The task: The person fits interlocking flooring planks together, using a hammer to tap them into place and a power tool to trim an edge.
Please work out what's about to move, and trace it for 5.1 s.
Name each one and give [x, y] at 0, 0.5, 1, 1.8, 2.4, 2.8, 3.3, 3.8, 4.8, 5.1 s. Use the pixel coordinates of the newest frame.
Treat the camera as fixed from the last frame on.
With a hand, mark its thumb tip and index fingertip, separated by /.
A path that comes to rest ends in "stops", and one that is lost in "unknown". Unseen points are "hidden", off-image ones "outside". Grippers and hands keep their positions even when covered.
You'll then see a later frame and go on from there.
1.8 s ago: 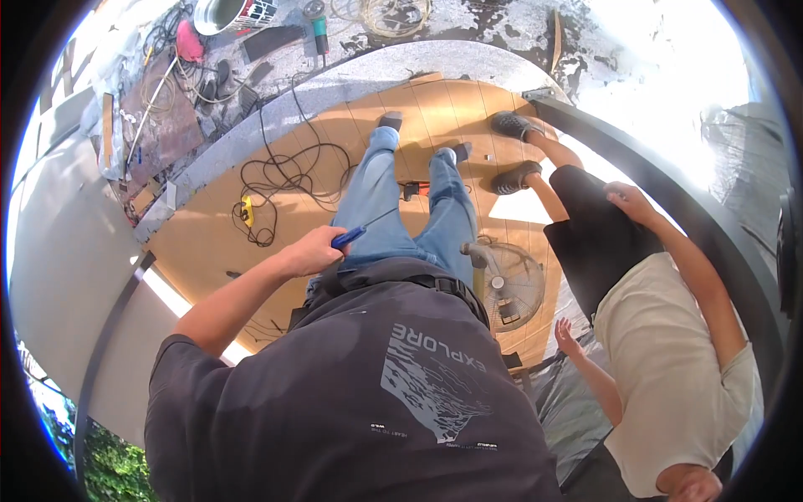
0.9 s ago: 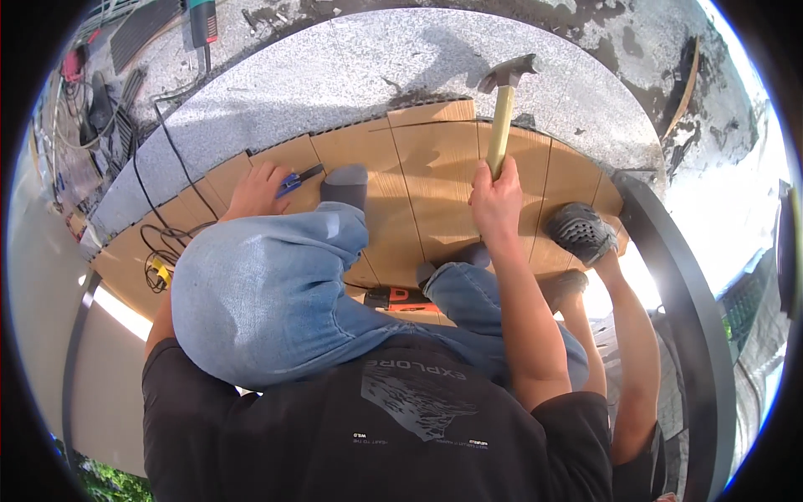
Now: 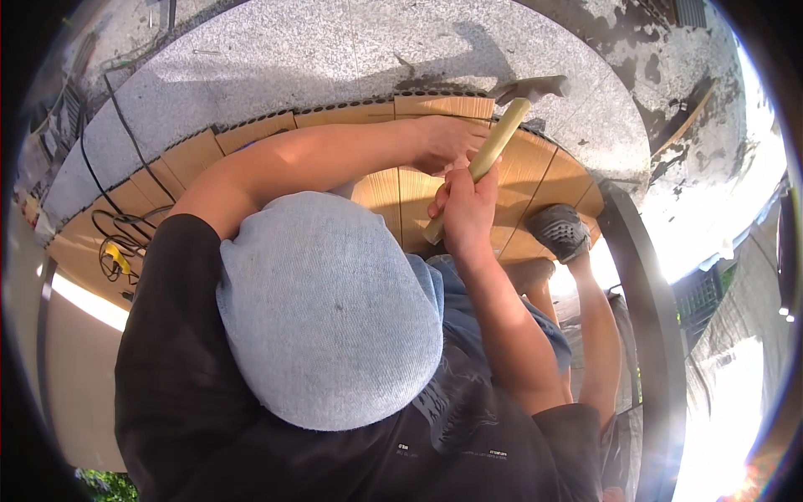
claw hammer with yellowish handle: [497, 141] [517, 142] [514, 134] [512, 171] [511, 142] [515, 136] [475, 145] [490, 167] [553, 193] [514, 174]
left hand: [461, 168]/[490, 164] [470, 168]/[476, 163] [466, 168]/[473, 164] [458, 169]/[480, 165] [465, 172]/[483, 165] [463, 173]/[485, 163] [449, 175]/[474, 171] stops
right hand: [459, 166]/[465, 150] [500, 165]/[491, 154] [496, 151]/[482, 143] [492, 195]/[503, 178] [501, 165]/[508, 156] [498, 160]/[507, 149] [469, 171]/[479, 153] [474, 179]/[481, 159] [513, 195]/[522, 178] [496, 190]/[499, 181]

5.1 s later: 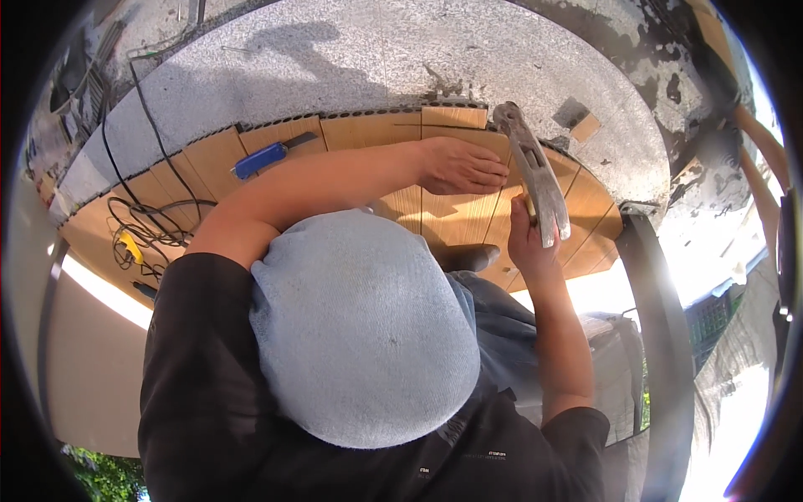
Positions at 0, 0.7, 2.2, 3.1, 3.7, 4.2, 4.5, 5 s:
claw hammer with yellowish handle: [536, 188] [557, 204] [543, 207] [545, 93] [518, 60] stops
thin broken plank-end strip: [440, 115] [440, 115] [449, 102] [441, 106] stops
left hand: [472, 187]/[498, 184] [471, 190]/[495, 186] [451, 103]/[449, 87] [317, 85]/[321, 77] [320, 84]/[325, 69] [326, 89]/[333, 74] [331, 92]/[330, 74] [326, 85]/[324, 72]
right hand: [517, 203]/[521, 195] [527, 207]/[534, 196] [595, 127]/[602, 113] [548, 109]/[561, 88] [526, 67]/[533, 43] [531, 77]/[539, 50] unknown

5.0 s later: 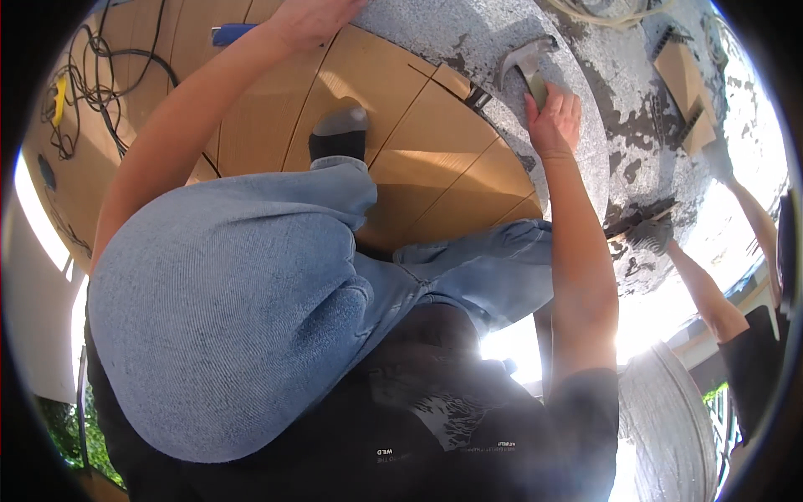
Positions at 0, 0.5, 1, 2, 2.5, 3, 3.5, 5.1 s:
claw hammer with yellowish handle: [536, 85] [548, 137] [489, 130] [575, 207] [578, 254] [576, 256] [578, 257] [582, 262]
thin broken plank-end strip: [452, 82] [452, 82] [452, 82] [469, 84] [466, 89] hidden hidden hidden
left hand: [360, 12]/[367, 1] [410, 149]/[435, 113] [413, 146]/[443, 108] [448, 91]/[472, 66] [453, 78]/[459, 67] outside [365, 100]/[382, 67] [363, 54]/[380, 32]
right hand: [527, 95]/[546, 82] [531, 131]/[538, 119] [493, 147]/[505, 129] [558, 224]/[574, 209] [560, 262]/[572, 257] [559, 266]/[571, 258] [557, 271]/[573, 261] [564, 270]/[567, 270]

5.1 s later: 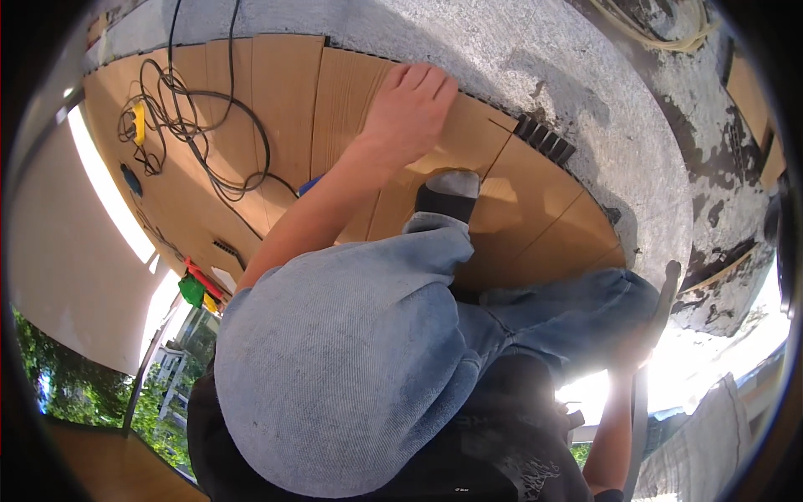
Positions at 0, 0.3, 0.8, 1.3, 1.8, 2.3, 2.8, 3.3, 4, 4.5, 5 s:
claw hammer with yellowish handle: [656, 320] [661, 305] [650, 312] [651, 314] [652, 317] [653, 312] [657, 305] [638, 297] [633, 309] [634, 305] [638, 304]
left hand: [436, 108]/[449, 85] [500, 149]/[524, 125] [397, 89]/[378, 48] [405, 85]/[374, 40] unknown
right hand: [639, 325]/[642, 325] [638, 312]/[640, 315] [633, 322]/[650, 314] [633, 322]/[650, 316] [634, 323]/[651, 319] [632, 322]/[650, 317] [633, 316]/[651, 310] [628, 316]/[643, 309] stops

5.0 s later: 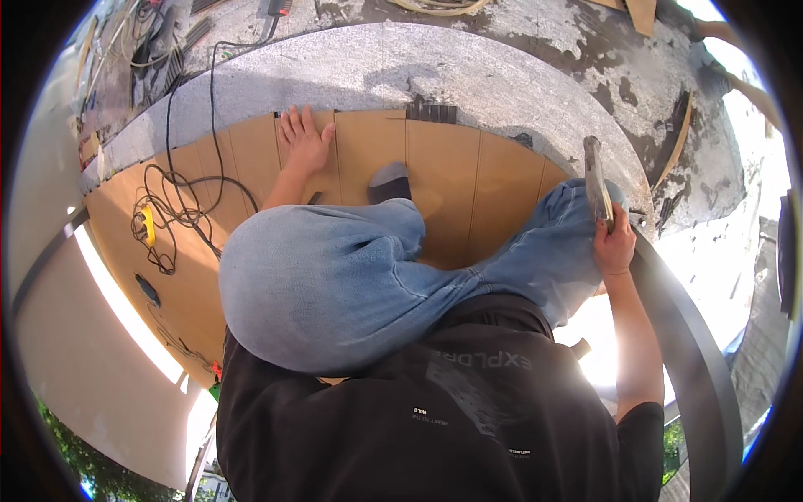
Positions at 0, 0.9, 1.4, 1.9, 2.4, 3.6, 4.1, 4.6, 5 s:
claw hammer with yellowish handle: [601, 198] [599, 198] [577, 289] [569, 271] [573, 273] hidden hidden hidden hidden
left hand: [332, 127]/[305, 107] [324, 121]/[298, 100] [290, 142]/[273, 119] [126, 229]/[121, 179] [250, 344]/[241, 318] unknown
right hand: [600, 218]/[609, 201] [598, 222]/[612, 212] [561, 292]/[568, 298] [555, 276]/[562, 283] [559, 278]/[565, 284] [578, 184]/[584, 171] [582, 199]/[594, 188] [593, 169]/[604, 153] [581, 166]/[586, 153]

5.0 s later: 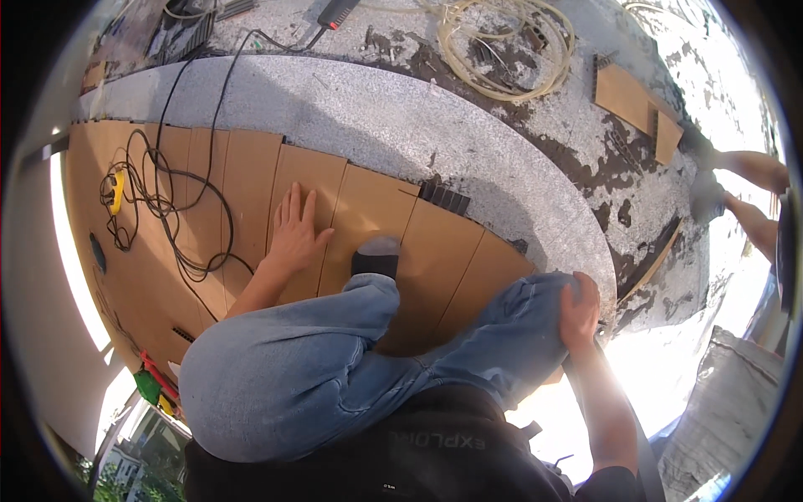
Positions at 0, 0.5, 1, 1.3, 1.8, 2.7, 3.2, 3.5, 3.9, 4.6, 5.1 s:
orange and black oscillating power tool: hidden hidden hidden hidden hidden hidden [321, 352] [321, 345] [309, 359] [204, 318] [559, 303]
right hand: [569, 285]/[577, 273] [578, 293]/[580, 275] [581, 293]/[582, 276] [581, 294]/[582, 278] [581, 295]/[582, 276] [588, 280]/[592, 264] [592, 274]/[597, 261] [599, 315]/[605, 305] [588, 343]/[595, 336] [509, 327]/[519, 308] [495, 332]/[604, 234]

